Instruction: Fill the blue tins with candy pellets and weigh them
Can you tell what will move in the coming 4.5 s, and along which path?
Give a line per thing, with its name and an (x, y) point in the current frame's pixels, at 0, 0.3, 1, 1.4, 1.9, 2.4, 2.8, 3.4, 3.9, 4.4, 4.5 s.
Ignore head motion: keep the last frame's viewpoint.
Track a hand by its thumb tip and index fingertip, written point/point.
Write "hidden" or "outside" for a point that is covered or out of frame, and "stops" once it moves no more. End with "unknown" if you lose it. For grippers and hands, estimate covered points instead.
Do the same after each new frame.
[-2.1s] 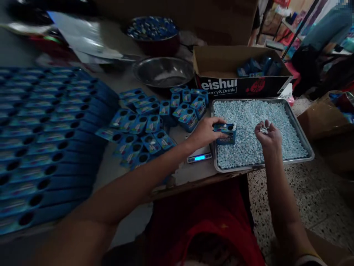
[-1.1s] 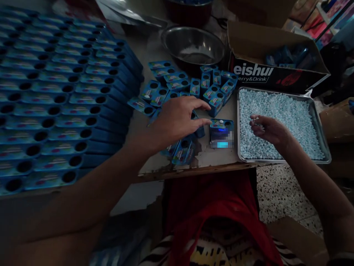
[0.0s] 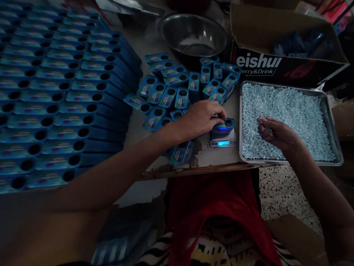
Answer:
blue candy tin: (223, 127) (224, 126) (223, 126) (255, 129) (248, 120) (223, 127) (222, 128) (225, 124) (226, 126) (246, 122) (246, 120)
left hand: (222, 120)/(225, 121) (224, 114)/(224, 117) (221, 134)/(227, 112) (245, 124)/(259, 123) (242, 118)/(250, 113) (221, 133)/(222, 119) (214, 128)/(215, 112) (222, 133)/(228, 115) (218, 129)/(222, 122) (238, 122)/(248, 117) (239, 120)/(247, 114)
right hand: (258, 121)/(259, 121) (261, 122)/(262, 124) (283, 124)/(282, 123) (264, 112)/(255, 115) (258, 120)/(255, 119) (265, 119)/(264, 112) (262, 138)/(258, 136) (256, 121)/(256, 112) (245, 114)/(245, 115) (260, 117)/(256, 120) (259, 118)/(257, 121)

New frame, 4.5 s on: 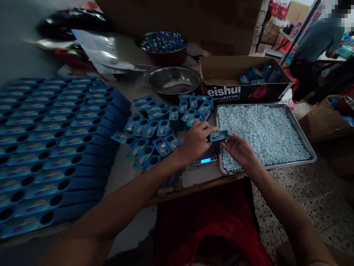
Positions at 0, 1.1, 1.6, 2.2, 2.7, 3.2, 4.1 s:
blue candy tin: (218, 136) (102, 85) hidden hidden hidden hidden hidden
blue candy tin: (195, 120) (195, 120) (195, 120) (202, 141) (203, 145) (203, 145) (209, 137)
left hand: (212, 137)/(219, 131) (113, 81)/(110, 81) (127, 96)/(119, 86) (80, 158)/(83, 139) (116, 218)/(109, 198) (148, 198)/(156, 186) (211, 142)/(207, 134)
right hand: (230, 132)/(227, 135) (215, 138)/(213, 136) (205, 120)/(200, 118) (210, 139)/(211, 139) (243, 148)/(241, 130) (243, 138)/(247, 137) (252, 120)/(253, 128)

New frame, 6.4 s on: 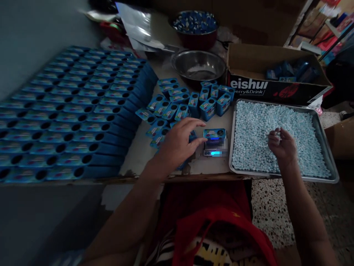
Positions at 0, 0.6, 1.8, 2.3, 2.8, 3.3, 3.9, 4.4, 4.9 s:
blue candy tin: (215, 137) (215, 137) (234, 133) (233, 134) (230, 134) (225, 134) (210, 129) (138, 35) hidden
left hand: (205, 136)/(206, 125) (198, 141)/(201, 128) (226, 134)/(238, 129) (227, 134)/(236, 127) (227, 138)/(228, 132) (226, 139)/(227, 131) (210, 131)/(206, 117) (145, 30)/(138, 24) unknown
right hand: (278, 128)/(279, 130) (287, 125)/(287, 128) (245, 132)/(243, 132) (241, 135)/(242, 132) (242, 134)/(239, 128) (235, 129)/(232, 134) (256, 127)/(255, 124) (244, 131)/(245, 126) (192, 91)/(189, 91)

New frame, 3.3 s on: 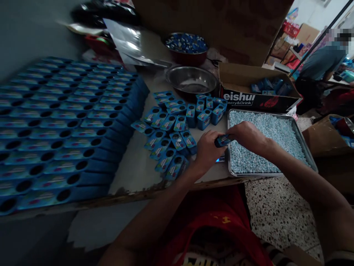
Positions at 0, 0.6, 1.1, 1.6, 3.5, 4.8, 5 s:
blue candy tin: (223, 140) (211, 137) (134, 53) hidden hidden hidden hidden
blue candy tin: hidden hidden hidden hidden (207, 147) (247, 139) (248, 138)
left hand: (224, 146)/(225, 137) (211, 139)/(207, 126) (142, 50)/(134, 44) unknown
right hand: (232, 135)/(230, 140) (249, 133)/(247, 130) (239, 137)/(239, 132) (192, 104)/(188, 104) (255, 136)/(256, 139) (268, 121)/(263, 127) (273, 120)/(263, 126)

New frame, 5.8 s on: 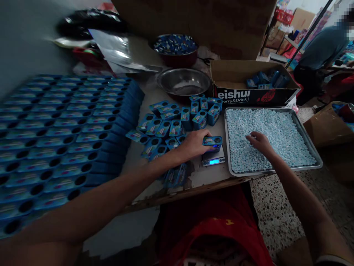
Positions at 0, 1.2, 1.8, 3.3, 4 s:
blue candy tin: (212, 143) (213, 143) (213, 143) (216, 137) (212, 143)
left hand: (214, 147)/(211, 140) (211, 149)/(212, 136) (210, 151)/(212, 134) (218, 143)/(214, 135) (209, 150)/(206, 131)
right hand: (246, 136)/(251, 140) (253, 118)/(254, 123) (246, 134)/(247, 137) (229, 134)/(226, 132) (236, 130)/(229, 125)

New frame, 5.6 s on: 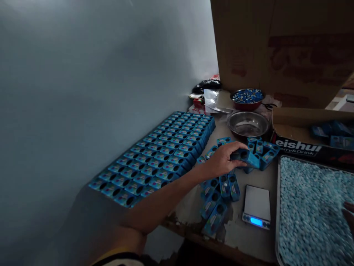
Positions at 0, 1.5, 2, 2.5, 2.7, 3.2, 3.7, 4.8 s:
blue candy tin: (224, 140) (224, 140) (224, 140) (222, 132) (249, 160) (266, 216) (263, 218) (264, 210)

